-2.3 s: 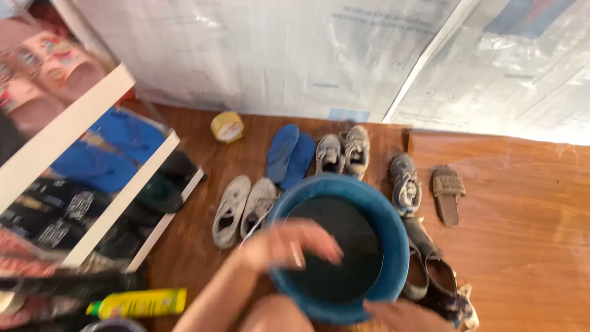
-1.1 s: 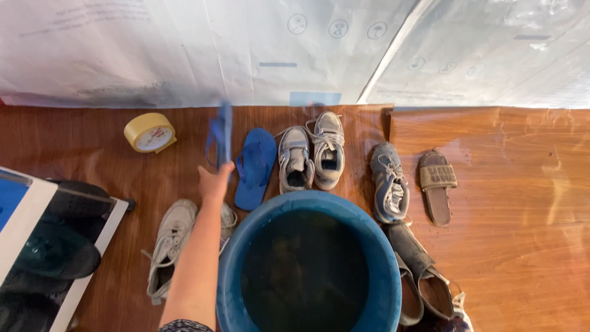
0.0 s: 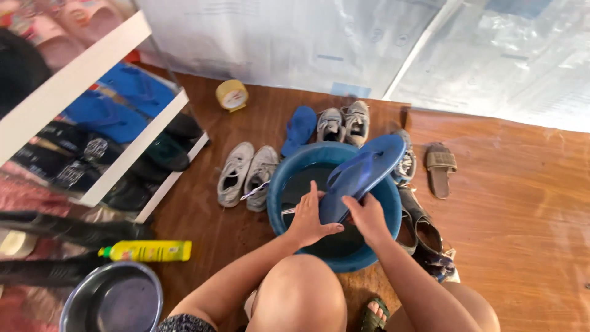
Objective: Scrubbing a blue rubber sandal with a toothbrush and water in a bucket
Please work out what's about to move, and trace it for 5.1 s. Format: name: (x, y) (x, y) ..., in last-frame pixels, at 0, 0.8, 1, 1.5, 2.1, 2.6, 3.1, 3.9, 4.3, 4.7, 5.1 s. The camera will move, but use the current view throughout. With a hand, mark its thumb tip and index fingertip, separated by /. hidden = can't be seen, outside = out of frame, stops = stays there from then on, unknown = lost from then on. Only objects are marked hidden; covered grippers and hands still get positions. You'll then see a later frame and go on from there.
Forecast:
blue rubber flip-flop: (361, 175) (344, 191) (335, 186) (336, 199) (327, 203) (325, 199) (335, 213) (339, 194) (349, 200) (329, 198) (311, 187)
white and purple toothbrush: (255, 190) (255, 190) (251, 185) (235, 207) (236, 215) (216, 213) (310, 146) (344, 195) (365, 213) (352, 198) (364, 213)
left hand: (341, 230)/(311, 182) (243, 198)/(239, 191) (240, 198)/(241, 196) (230, 236)/(232, 231) (232, 249)/(234, 244) (221, 241)/(223, 233) (300, 196)/(304, 182) (333, 212)/(333, 213) (353, 220)/(342, 229) (319, 209)/(320, 207) (312, 195)/(300, 193)
right hand: (343, 196)/(350, 202) (350, 212)/(359, 203) (349, 213)/(355, 199) (341, 212)/(339, 198) (329, 216)/(329, 199) (334, 222)/(333, 195) (347, 219)/(358, 197) (349, 205)/(341, 205) (356, 211)/(349, 213) (348, 216)/(336, 212) (356, 225)/(355, 220)

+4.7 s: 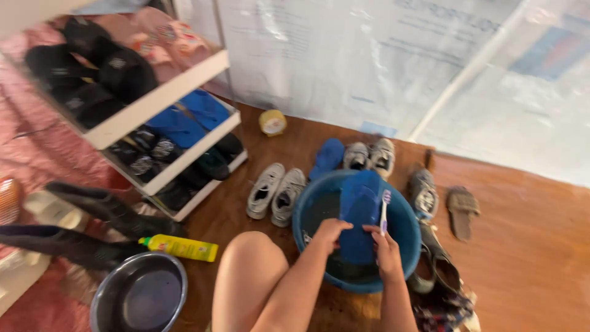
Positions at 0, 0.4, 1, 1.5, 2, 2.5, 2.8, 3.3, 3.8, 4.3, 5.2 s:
blue rubber flip-flop: (360, 216) (344, 204) (344, 189) (336, 191) (340, 189) (329, 184) (324, 185) (329, 187) (346, 192) (346, 191) (353, 198)
white and purple toothbrush: (383, 216) (389, 240) (389, 229) (389, 218) (374, 213) (367, 219) (359, 229) (372, 222) (375, 218) (374, 215) (367, 228)
left hand: (349, 226)/(349, 225) (344, 211)/(332, 209) (333, 192)/(332, 197) (336, 198)/(327, 200) (342, 199)/(330, 197) (334, 197)/(319, 196) (328, 198)/(313, 197) (333, 199)/(318, 198) (340, 202)/(331, 199) (342, 205)/(335, 202) (360, 227)/(344, 207)
right hand: (376, 235)/(365, 230) (380, 252)/(379, 247) (352, 264)/(355, 261) (400, 232)/(402, 224) (395, 227)/(385, 215) (385, 235)/(377, 224) (382, 245)/(373, 233) (390, 240)/(383, 227) (390, 237)/(383, 223) (387, 233)/(383, 227) (379, 243)/(376, 237)

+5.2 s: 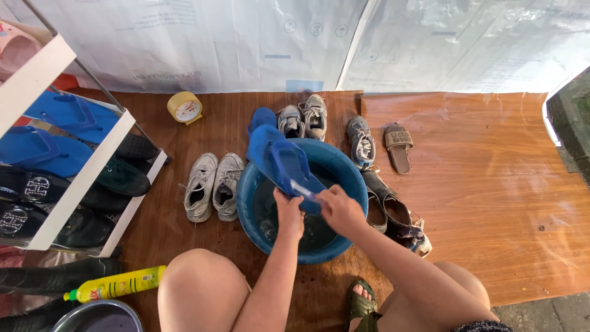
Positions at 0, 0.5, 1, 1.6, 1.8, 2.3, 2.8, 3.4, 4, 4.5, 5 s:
blue rubber flip-flop: (286, 168) (284, 170) (291, 170) (295, 169) (308, 172) (304, 177) (281, 166) (294, 170) (300, 176) (297, 197) (312, 202)
white and purple toothbrush: (309, 194) (311, 185) (311, 185) (297, 193) (304, 187) (330, 171) (324, 184) (323, 179) (331, 174) (364, 210) (362, 210)
left hand: (301, 196)/(280, 180) (297, 195)/(276, 182) (303, 197)/(285, 181) (304, 202)/(286, 185) (312, 203)/(295, 183) (310, 203)/(293, 186) (293, 194)/(274, 181) (295, 195)/(277, 180) (299, 200)/(283, 185) (290, 215)/(289, 200) (305, 227)/(292, 201)
right hand: (323, 205)/(319, 201) (327, 203)/(323, 196) (325, 202)/(322, 195) (320, 205)/(315, 200) (324, 199)/(318, 196) (343, 189)/(338, 180) (335, 204)/(332, 194) (340, 196)/(333, 186) (349, 190)/(343, 181) (389, 226)/(374, 211) (393, 224)/(374, 208)

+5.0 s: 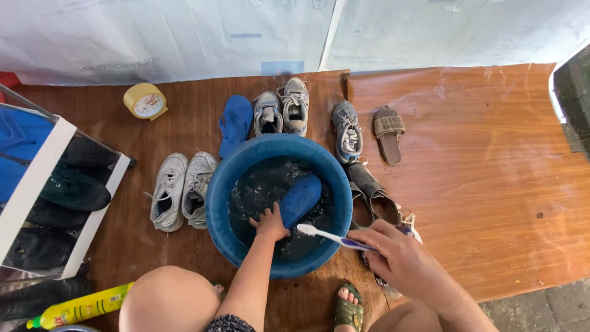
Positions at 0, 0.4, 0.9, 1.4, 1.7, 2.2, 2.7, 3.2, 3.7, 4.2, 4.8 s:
blue rubber flip-flop: (295, 203) (286, 204) (287, 213) (269, 190) (290, 198) (295, 209) (297, 202) (293, 201) (285, 200) (302, 206) (276, 203)
white and purple toothbrush: (336, 238) (341, 244) (336, 218) (291, 221) (297, 196) (319, 194) (315, 195) (284, 207) (281, 209) (299, 194) (290, 213)
left hand: (288, 231)/(273, 202) (287, 202)/(280, 208) (274, 223)/(293, 220) (243, 206)/(267, 202) (262, 208)/(284, 211) (270, 215)/(290, 215) (269, 215)/(290, 214) (267, 213)/(286, 214) (262, 215)/(280, 213) (274, 218)/(293, 219) (255, 213)/(275, 211)
right hand: (370, 255)/(349, 236) (377, 263)/(361, 241) (359, 234)/(352, 219) (314, 240)/(299, 224) (311, 221)/(302, 205) (327, 219)/(322, 200) (322, 220)/(317, 202) (303, 226)/(291, 212) (297, 232)/(286, 216) (314, 217)/(305, 201) (306, 233)/(296, 220)

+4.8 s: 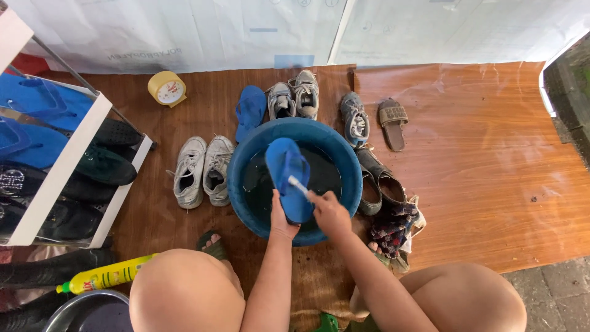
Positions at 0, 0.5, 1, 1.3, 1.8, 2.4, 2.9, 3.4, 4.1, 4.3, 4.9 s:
blue rubber flip-flop: (289, 180) (292, 175) (289, 173) (280, 173) (296, 176) (312, 180) (298, 174) (313, 184) (322, 190) (314, 187) (304, 185)
white and purple toothbrush: (302, 189) (303, 191) (306, 186) (290, 204) (301, 191) (305, 186) (304, 189) (321, 180) (334, 171) (308, 191) (313, 182)
left hand: (271, 188)/(288, 189) (274, 186)/(292, 188) (271, 185)/(287, 188) (263, 181)/(281, 182) (273, 186)/(293, 189) (287, 185)/(301, 195) (277, 179)/(295, 180) (297, 190)/(305, 189) (305, 195)/(308, 191) (302, 195)/(305, 191) (298, 194)/(296, 189)
right hand: (318, 207)/(309, 195) (313, 209)/(306, 195) (320, 209)/(311, 194) (308, 226)/(298, 212) (314, 212)/(306, 198) (321, 209)/(312, 193) (326, 209)/(315, 196) (335, 201)/(329, 190) (347, 193)/(338, 179) (330, 205)/(319, 194) (330, 200)/(321, 188)

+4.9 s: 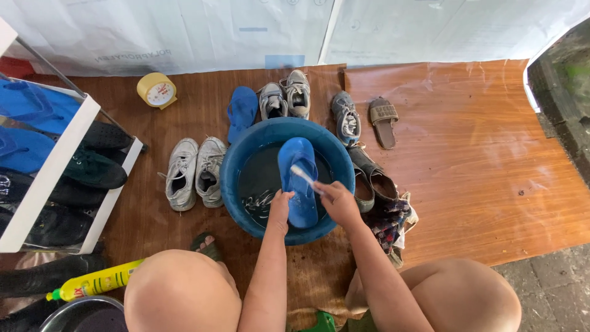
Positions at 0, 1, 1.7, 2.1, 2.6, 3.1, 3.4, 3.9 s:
blue rubber flip-flop: (299, 182) (274, 170) (283, 167) (259, 172) (260, 171) (265, 161) (299, 157) (305, 183)
white and purple toothbrush: (308, 179) (302, 189) (308, 175) (323, 175) (282, 158) (295, 156) (318, 154) (332, 155)
left hand: (293, 191)/(291, 186) (279, 181)/(271, 177) (263, 164)/(267, 168) (254, 172)/(246, 177) (260, 177)/(254, 182) (271, 169)/(262, 171) (235, 172)/(268, 172) (275, 218)/(267, 199)
right hand: (325, 196)/(316, 184) (317, 204)/(309, 192) (304, 192)/(307, 187) (315, 187)/(315, 190) (274, 171)/(272, 170) (288, 172)/(285, 168) (310, 163)/(307, 172) (322, 167)/(321, 177)

